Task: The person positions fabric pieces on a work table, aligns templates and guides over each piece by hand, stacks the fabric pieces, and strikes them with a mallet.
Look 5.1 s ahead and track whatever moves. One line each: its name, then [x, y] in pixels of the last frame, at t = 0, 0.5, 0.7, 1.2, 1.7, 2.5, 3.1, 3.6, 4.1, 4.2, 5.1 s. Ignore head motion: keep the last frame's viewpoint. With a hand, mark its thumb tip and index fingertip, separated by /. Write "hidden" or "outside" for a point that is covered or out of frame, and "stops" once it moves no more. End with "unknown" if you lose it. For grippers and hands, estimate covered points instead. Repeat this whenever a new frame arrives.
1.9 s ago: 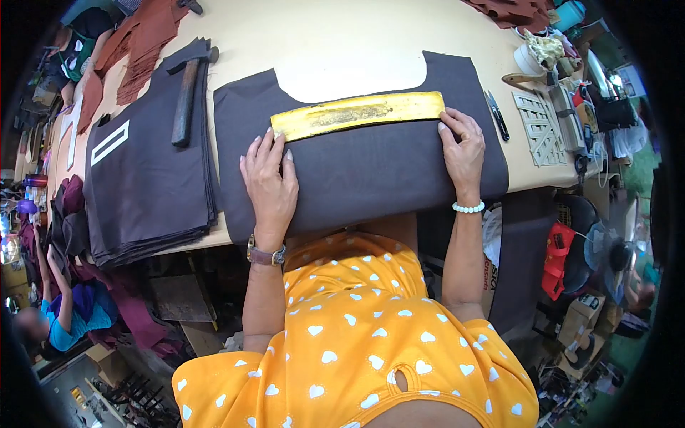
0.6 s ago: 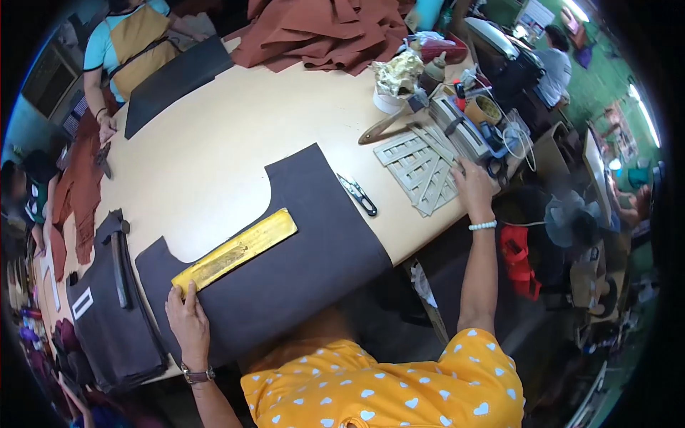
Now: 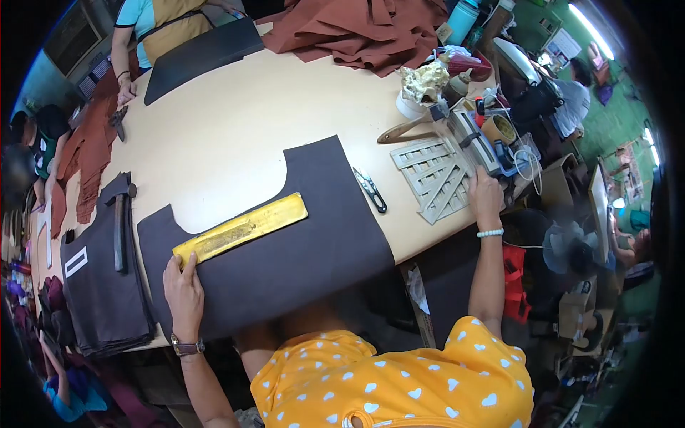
yellow guide strip: [242, 229] [241, 227] [244, 228] [235, 232] [227, 237] [227, 237] [218, 241] [218, 241] [218, 241] [218, 241] [225, 232]
white rectangular slotted frame: [458, 152] [474, 148] [439, 154] [257, 244] [254, 251] [252, 252] stops
left hand: [191, 271]/[191, 254] [191, 270]/[192, 256] [189, 264]/[191, 259] [182, 259]/[178, 240] [197, 272]/[178, 240] [200, 272]/[179, 241] [203, 278]/[200, 263] [197, 290]/[207, 272] [197, 293]/[208, 272] [198, 293]/[208, 272] [165, 270]/[146, 256]
right hand: [474, 175]/[477, 172] [498, 182]/[502, 167] [457, 193]/[463, 182] [278, 241]/[282, 217] [275, 241]/[282, 215] [280, 240]/[291, 218] [275, 247]/[276, 241] [242, 268]/[232, 246] [241, 270]/[235, 244] [223, 291]/[216, 265] [229, 240]/[215, 209]

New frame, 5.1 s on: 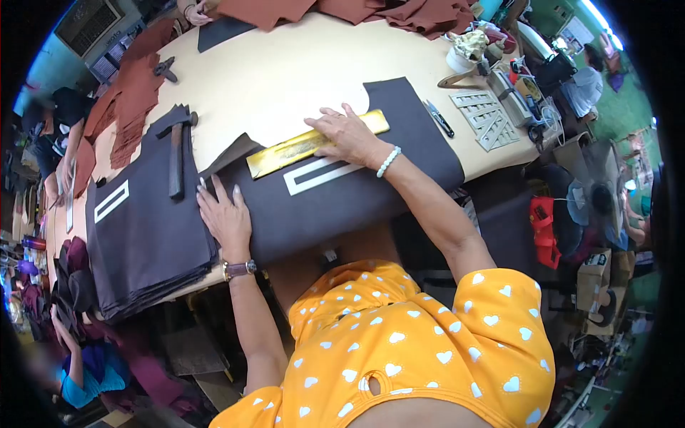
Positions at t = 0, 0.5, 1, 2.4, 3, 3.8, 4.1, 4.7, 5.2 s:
yellow guide strip: [317, 141] [419, 82] [450, 109] stops
white rectangular slotted frame: [326, 172] [326, 172] [328, 169] [104, 211] [108, 207] stops
dark brown fabric panel: [334, 198] [334, 198] [325, 185] [131, 239] [150, 235] [150, 227] stops
hammer with dark handle: [175, 153] [175, 153] [175, 153] hidden [189, 132] [157, 152] [160, 201] [168, 155] [168, 155]
left hand: [236, 188]/[214, 175] [235, 190]/[218, 178] [235, 191]/[213, 180] [85, 209]/[65, 205] [125, 185]/[110, 187] [135, 179]/[122, 179] [135, 181]/[123, 177] [133, 180]/[122, 177] [130, 182]/[118, 178]
right hand: [318, 151]/[307, 120] [436, 85]/[430, 75] [430, 131]/[441, 133] [172, 166]/[168, 129] [185, 147]/[188, 127] [158, 175]/[157, 138] [154, 210]/[153, 183] [177, 218]/[176, 186] [473, 193]/[483, 185]

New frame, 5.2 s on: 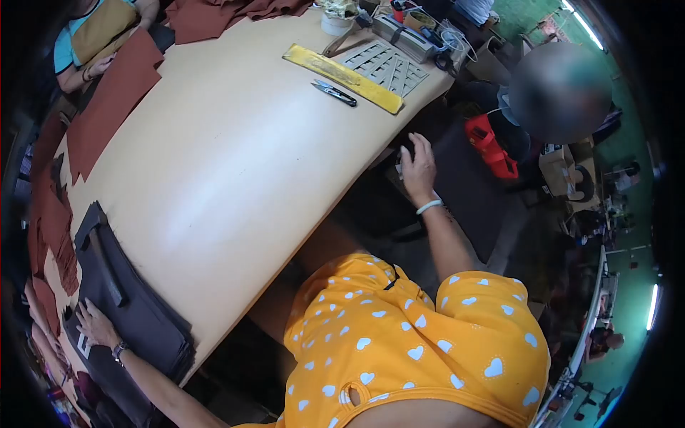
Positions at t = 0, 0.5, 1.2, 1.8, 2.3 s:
dark brown fabric panel: [462, 187] [466, 180] [459, 148] [190, 370] [117, 326]
left hand: [89, 301]/[78, 303] [89, 302]/[79, 303] [89, 300]/[79, 303] [180, 195]/[139, 74] [58, 178]/[61, 162]
right hand: [401, 151]/[408, 138] [416, 163]/[420, 159] [481, 146]/[478, 148] [167, 158]/[185, 168] [200, 118]/[192, 117]

